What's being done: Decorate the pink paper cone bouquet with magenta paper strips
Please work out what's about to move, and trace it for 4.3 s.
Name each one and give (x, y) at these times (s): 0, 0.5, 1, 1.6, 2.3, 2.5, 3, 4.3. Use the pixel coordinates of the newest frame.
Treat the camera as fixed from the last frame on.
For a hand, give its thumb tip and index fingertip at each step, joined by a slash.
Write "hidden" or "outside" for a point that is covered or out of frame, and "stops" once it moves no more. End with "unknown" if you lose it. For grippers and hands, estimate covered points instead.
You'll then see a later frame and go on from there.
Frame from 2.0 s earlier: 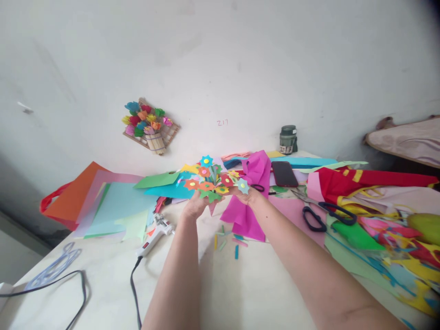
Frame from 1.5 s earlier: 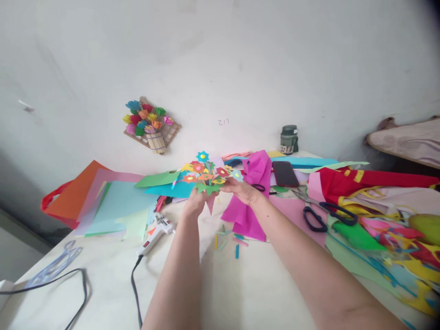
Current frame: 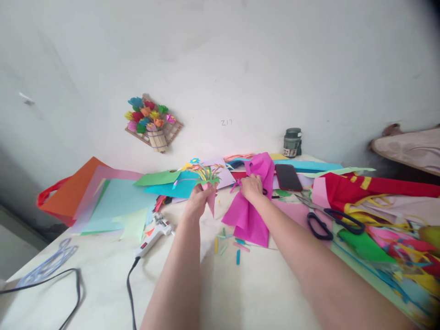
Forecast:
magenta paper strip: (237, 183) (239, 184) (235, 182) (227, 187) (224, 187) (224, 186) (224, 190) (223, 180)
left hand: (218, 187)/(215, 184) (217, 185)/(213, 183) (217, 186)/(212, 184) (214, 185)/(211, 184) (218, 192)/(212, 190) (216, 193)/(212, 190) (216, 195)/(214, 194) (209, 193)/(208, 191)
right hand: (243, 183)/(241, 186) (237, 181)/(235, 180) (232, 184)/(235, 187) (226, 185)/(225, 187) unknown

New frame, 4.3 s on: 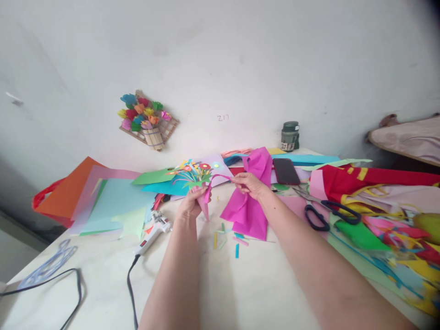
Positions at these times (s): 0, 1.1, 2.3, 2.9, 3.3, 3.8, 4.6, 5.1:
paper flower bouquet in pink cone: (199, 183) (202, 182) (200, 182) (198, 181) (199, 181) (193, 180) (195, 179) (202, 173)
magenta paper strip: (220, 176) (259, 184) (230, 181) (223, 184) (224, 184) (225, 185) (224, 197) (227, 197)
left hand: (207, 189)/(206, 188) (213, 186)/(207, 184) (209, 184)/(204, 180) (207, 182)/(201, 179) (208, 184)/(200, 181) (201, 182)/(195, 179) (206, 182)/(197, 179) (213, 181)/(200, 177)
right hand: (231, 180)/(236, 183) (260, 157)/(263, 162) (237, 178)/(234, 174) (231, 181)/(228, 179) (236, 182)/(234, 182) (239, 183)/(246, 188) (241, 187)/(237, 185) (239, 190)/(239, 189)

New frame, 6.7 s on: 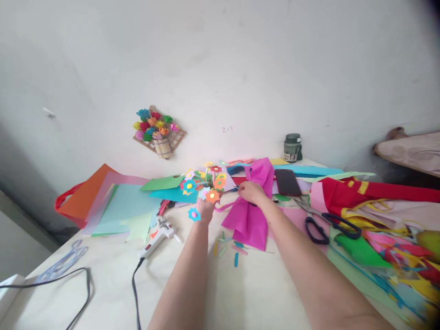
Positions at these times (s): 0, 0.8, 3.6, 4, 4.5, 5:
paper flower bouquet in pink cone: (204, 190) (219, 191) (211, 191) (214, 195) (202, 185) (203, 184)
magenta paper strip: (227, 206) (223, 222) stops
left hand: (221, 196)/(218, 192) (224, 205)/(223, 200) (213, 198)/(216, 194) (215, 203)/(218, 197) (214, 188)/(210, 184) (214, 187)/(206, 189)
right hand: (243, 193)/(238, 193) (249, 160)/(242, 165) (241, 166)/(235, 163) (238, 170)/(223, 169) (242, 174)/(234, 166) (210, 213)/(213, 210)

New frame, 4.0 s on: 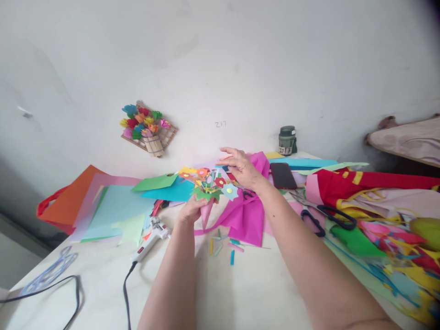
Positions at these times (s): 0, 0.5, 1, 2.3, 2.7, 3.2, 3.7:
paper flower bouquet in pink cone: (208, 192) (195, 183) (196, 182) (195, 178) (196, 176) (197, 178) hidden
left hand: (208, 201)/(212, 195) (208, 186)/(203, 181) (208, 184)/(200, 187) (207, 185)/(201, 189) (208, 182)/(201, 184) (206, 183)/(200, 186) unknown
right hand: (231, 166)/(216, 166) (236, 170)/(228, 162) (205, 211)/(208, 208) (214, 201)/(209, 199) (217, 201)/(211, 199) (222, 191)/(219, 190) (234, 186)/(232, 186)

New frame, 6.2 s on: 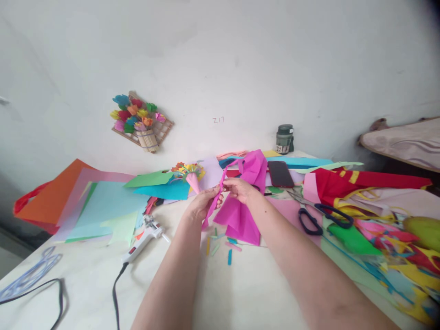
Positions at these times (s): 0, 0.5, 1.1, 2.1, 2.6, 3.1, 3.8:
right hand: (223, 183)/(223, 183) (221, 186)/(223, 186) (220, 184)/(222, 184) (217, 184)/(221, 184) (228, 173)/(229, 176) unknown

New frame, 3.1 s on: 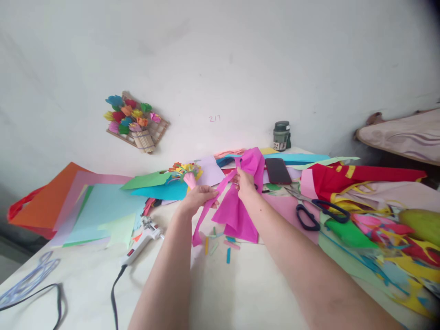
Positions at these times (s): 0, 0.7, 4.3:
paper flower bouquet in pink cone: (188, 177) (188, 177) (176, 205)
magenta paper strip: (218, 190) (216, 191) (239, 193)
left hand: (221, 192)/(216, 197) (220, 190)/(217, 189) (196, 207)/(182, 209)

